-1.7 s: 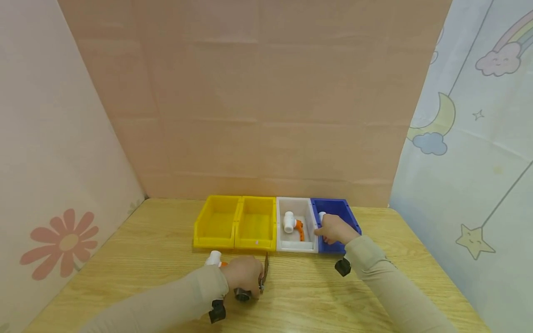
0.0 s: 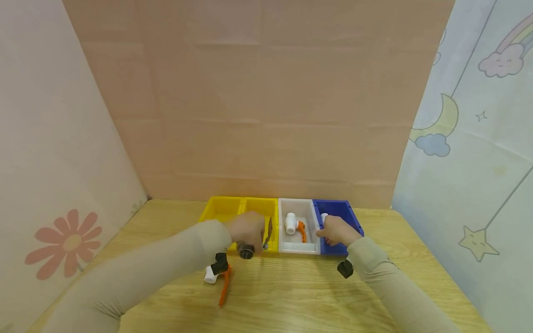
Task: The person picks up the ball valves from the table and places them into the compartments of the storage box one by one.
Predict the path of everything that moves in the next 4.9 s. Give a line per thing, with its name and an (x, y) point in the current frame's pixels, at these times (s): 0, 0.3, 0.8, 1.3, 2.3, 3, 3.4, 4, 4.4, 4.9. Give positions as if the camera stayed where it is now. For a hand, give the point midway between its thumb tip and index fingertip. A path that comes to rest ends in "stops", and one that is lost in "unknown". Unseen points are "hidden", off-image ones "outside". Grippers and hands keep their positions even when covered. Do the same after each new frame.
steel ball valve with lever handle: (249, 248) (249, 224) (254, 224) (257, 226) (263, 230) (266, 233) stops
left hand: (260, 253) (262, 229) (265, 225) (267, 229) (269, 234) (269, 238) stops

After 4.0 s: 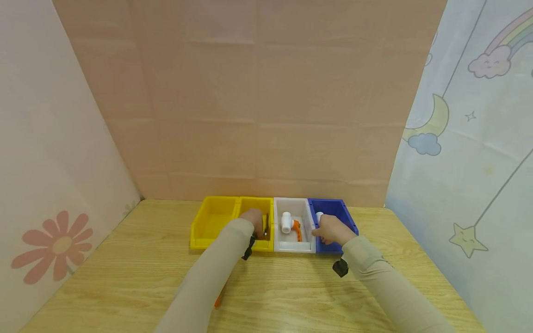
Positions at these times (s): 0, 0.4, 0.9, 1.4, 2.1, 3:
left hand: (263, 239) (263, 239) (263, 240) (263, 239) (267, 222) (242, 199)

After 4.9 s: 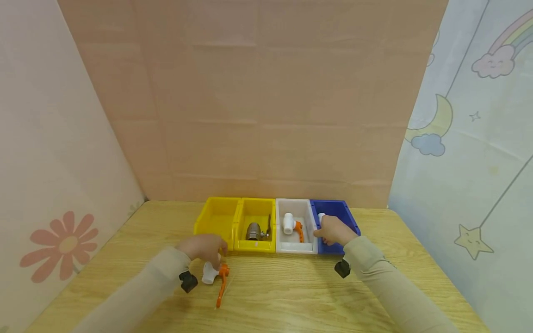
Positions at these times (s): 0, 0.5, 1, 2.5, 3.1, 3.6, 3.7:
white plastic ball valve with orange handle: (213, 271) (213, 271) (212, 273) (211, 272) (203, 249) (210, 212) (213, 208)
left hand: (224, 268) (222, 276) (222, 277) (221, 276) (214, 254) (221, 216) (223, 211)

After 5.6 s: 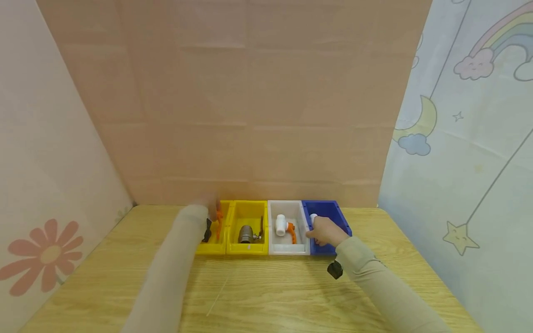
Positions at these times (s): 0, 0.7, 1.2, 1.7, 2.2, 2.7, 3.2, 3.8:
white plastic ball valve with orange handle: (217, 217) (219, 224) stops
left hand: (218, 218) (222, 227) (222, 233) (222, 234) (221, 234) (220, 235) (220, 236) (223, 232)

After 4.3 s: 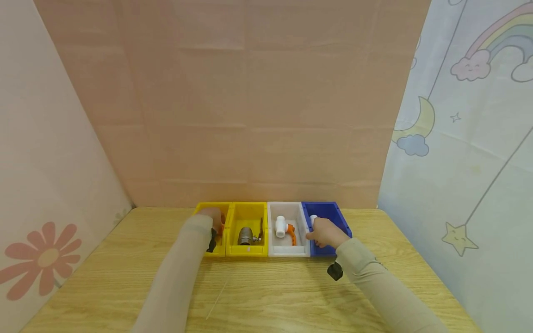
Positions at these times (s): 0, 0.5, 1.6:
left hand: (225, 230) (225, 227) (229, 217)

